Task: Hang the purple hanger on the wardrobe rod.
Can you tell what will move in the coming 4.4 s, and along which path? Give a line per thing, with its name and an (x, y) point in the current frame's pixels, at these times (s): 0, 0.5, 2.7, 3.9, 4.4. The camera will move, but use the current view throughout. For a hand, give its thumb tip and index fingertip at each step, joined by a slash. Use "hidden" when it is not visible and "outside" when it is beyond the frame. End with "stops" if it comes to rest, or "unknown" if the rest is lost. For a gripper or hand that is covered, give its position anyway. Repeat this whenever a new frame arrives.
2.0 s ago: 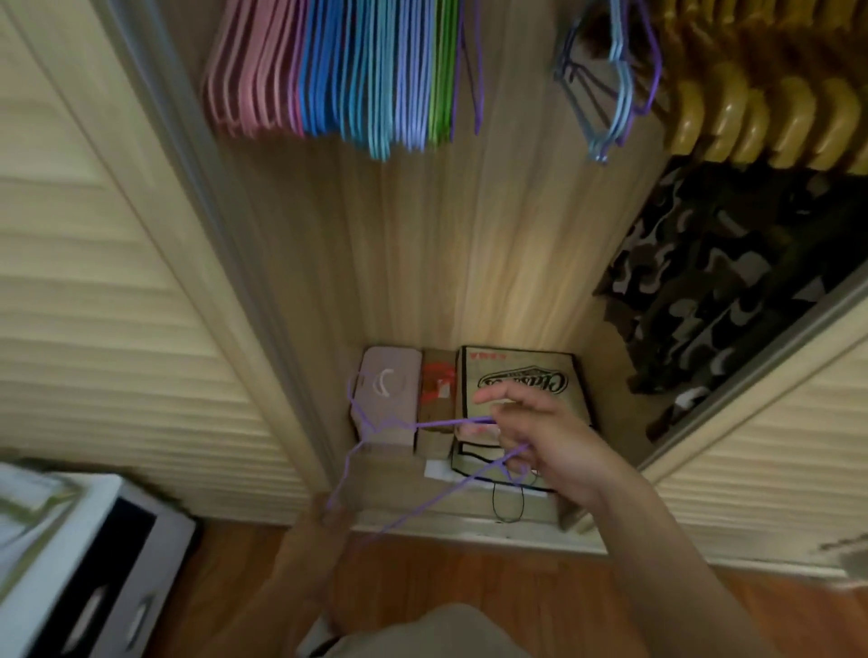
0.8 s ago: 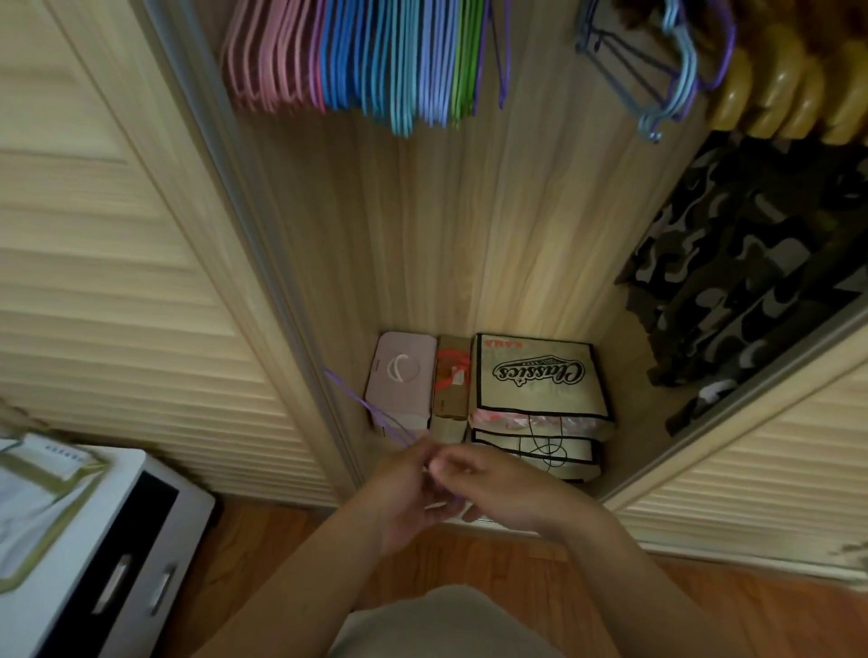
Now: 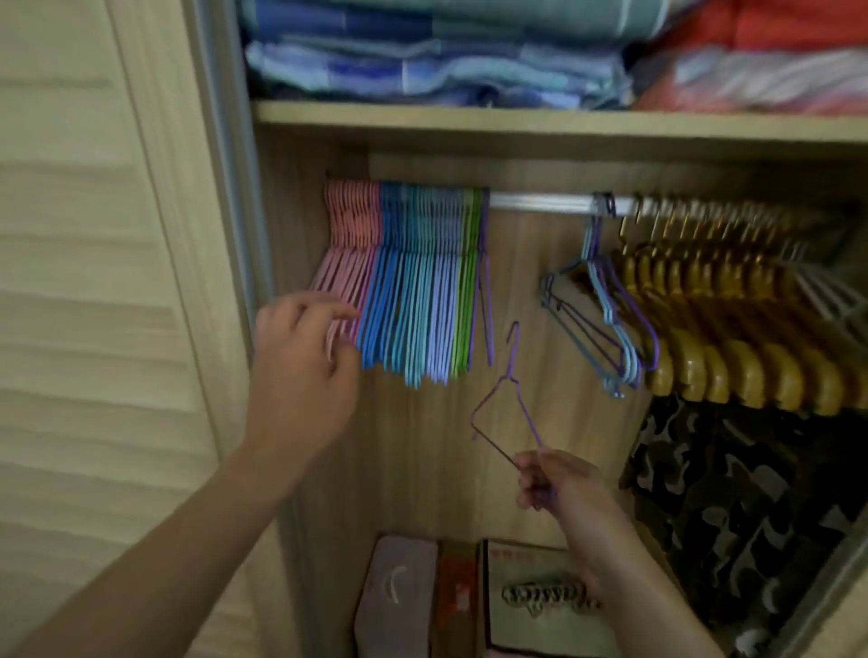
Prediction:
purple wire hanger: (513, 421) (513, 278) (490, 298) stops
purple wire hanger: (632, 316) (632, 316) (635, 277) outside outside
left hand: (338, 340)/(351, 315) (249, 243)/(268, 196) (267, 236)/(192, 169) outside/(391, 614) outside
right hand: (541, 457)/(515, 467) (532, 327)/(513, 335) (651, 286)/(650, 280) (562, 586)/(547, 606) (587, 574)/(588, 556)

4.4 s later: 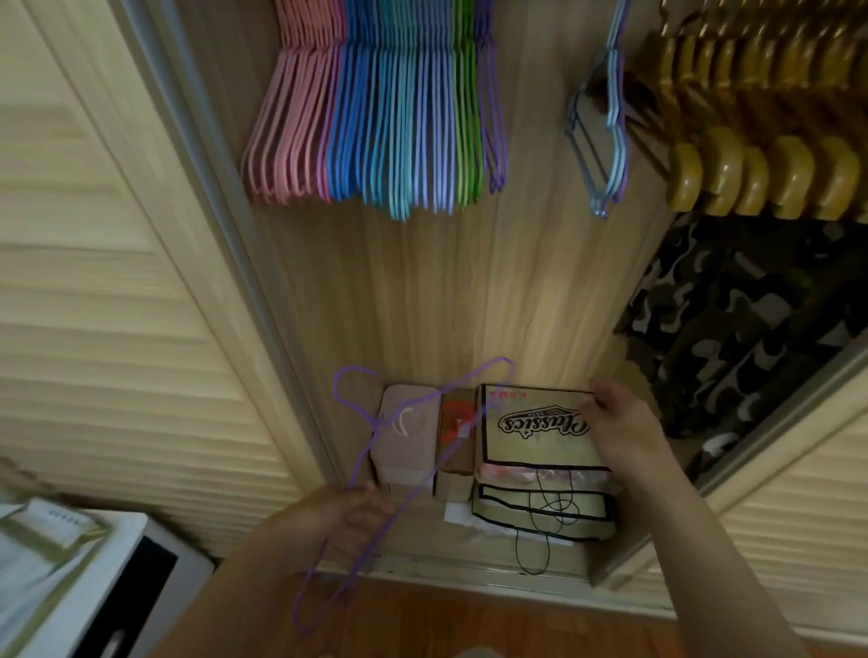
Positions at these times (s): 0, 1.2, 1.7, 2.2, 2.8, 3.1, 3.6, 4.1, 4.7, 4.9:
purple wire hanger: (400, 475) (523, 283) (561, 102) (520, 80) (497, 97) (497, 122) stops
purple wire hanger: (614, 129) (614, 129) (614, 129) (614, 129) (614, 129) (614, 129) (614, 129) (614, 129) (587, 102) (587, 103)
left hand: (371, 485)/(390, 517) (366, 238)/(384, 226) outside outside outside outside outside outside outside (152, 1)/outside
right hand: (579, 398)/(582, 384) (558, 294)/(526, 297) (592, 122)/(558, 126) (532, 100)/(512, 128) (495, 118)/(486, 154) (519, 132)/(504, 160) (712, 157)/(707, 143) (643, 191)/(649, 147) (545, 183)/(584, 124) (552, 181)/(580, 118)

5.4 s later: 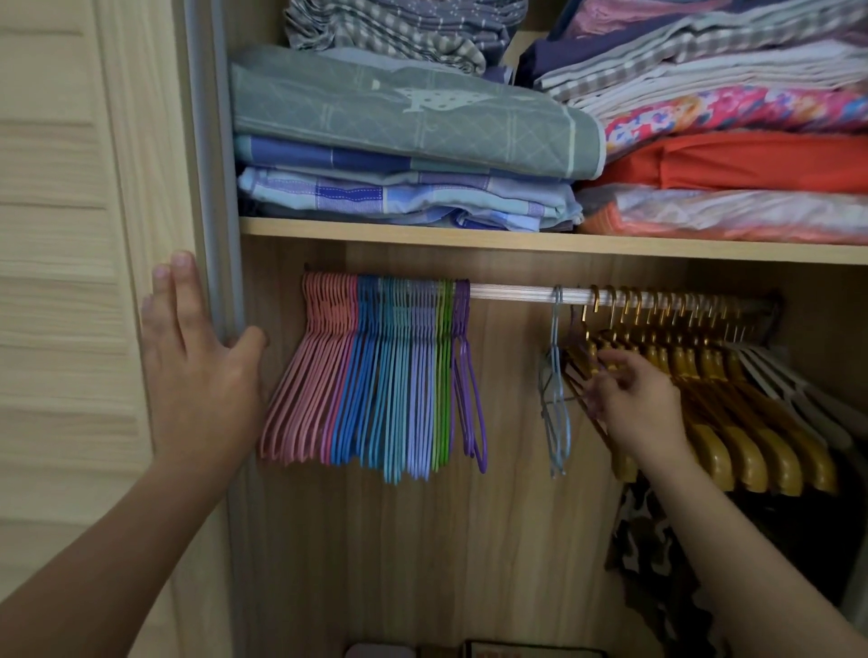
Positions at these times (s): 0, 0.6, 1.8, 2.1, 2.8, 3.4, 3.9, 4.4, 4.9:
purple wire hanger: (580, 380) outside outside outside (516, 585) (495, 365) (476, 392) (483, 401) (483, 401)
left hand: (233, 350)/(243, 351) (272, 550)/(269, 501) outside outside (386, 554)/(411, 528) (273, 335)/(262, 335) (273, 332)/(253, 343) (267, 332)/(249, 340) (269, 342)/(249, 347)
right hand: (603, 374)/(600, 352) (599, 627)/(577, 624) outside outside (547, 632)/(516, 633) (508, 390)/(490, 401) (480, 398)/(470, 427) (594, 453)/(600, 429) (614, 453)/(611, 439)

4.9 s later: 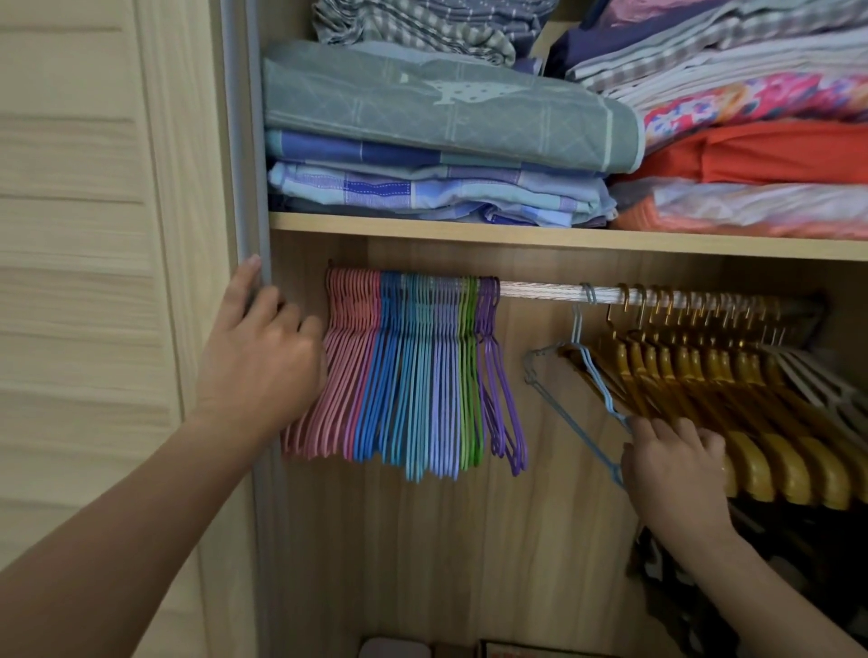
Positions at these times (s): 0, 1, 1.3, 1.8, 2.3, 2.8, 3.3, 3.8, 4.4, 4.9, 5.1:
light blue hanger: (580, 400) (547, 422) (525, 573) outside outside outside outside (544, 428) (510, 385) (502, 402) (502, 402)
left hand: (296, 336)/(277, 341) (299, 339)/(277, 347) (334, 502)/(330, 508) outside outside outside outside (359, 454)/(366, 448) (279, 359)/(275, 358) (280, 363)/(274, 366) (286, 368)/(276, 368)
right hand: (644, 457)/(641, 443) (573, 389)/(583, 407) (576, 564)/(583, 599) outside outside outside outside (578, 470)/(542, 489) (519, 408)/(506, 412) (603, 447)/(610, 427) (599, 455)/(625, 430)

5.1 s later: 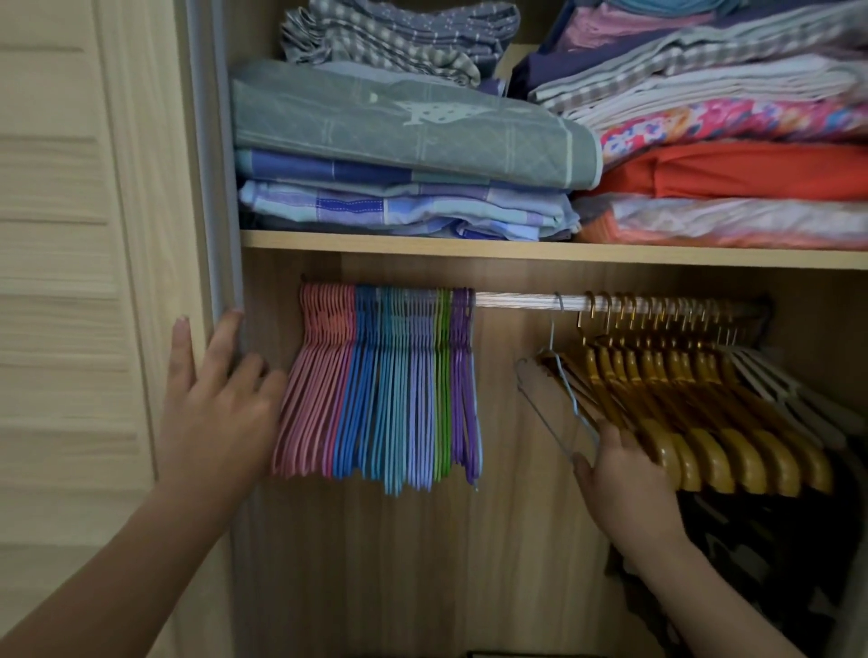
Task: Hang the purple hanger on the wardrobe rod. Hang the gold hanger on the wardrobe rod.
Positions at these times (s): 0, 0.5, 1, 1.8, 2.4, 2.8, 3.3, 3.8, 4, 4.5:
light blue hanger: (559, 400) (557, 397) (513, 463) outside outside outside (539, 513) (508, 381) (500, 396) (489, 401)
left hand: (262, 387)/(251, 388) (261, 389)/(250, 392) (255, 372)/(251, 384) outside outside outside (361, 522)/(370, 497) (259, 374)/(255, 364) (260, 367)/(258, 364) (256, 366)/(256, 363)
right hand: (575, 458)/(598, 432) (586, 410)/(589, 430) (550, 460)/(544, 466) outside outside outside (590, 579)/(569, 613) (530, 417)/(512, 447) (517, 422)/(504, 446) (501, 428)/(489, 439)

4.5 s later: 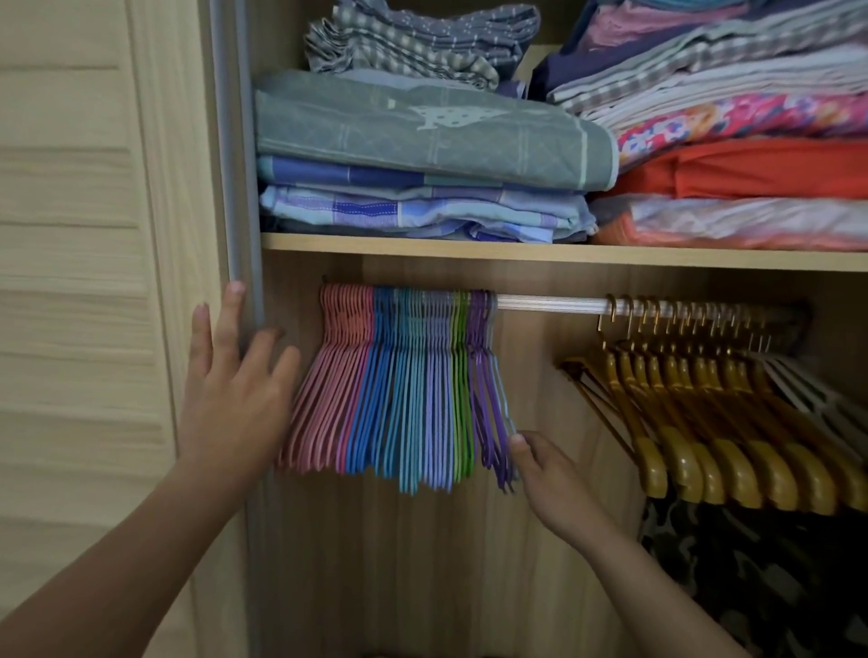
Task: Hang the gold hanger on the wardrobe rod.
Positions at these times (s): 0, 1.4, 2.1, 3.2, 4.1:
light blue hanger: (505, 404) (504, 424) stops
gold hanger: (621, 414) (560, 436) outside outside (571, 506)
left hand: (274, 363)/(274, 360) (279, 397)/(269, 404) outside outside (367, 499)/(388, 488)
right hand: (513, 432)/(501, 442) (580, 423)/(583, 404) outside outside (590, 578)/(598, 554)

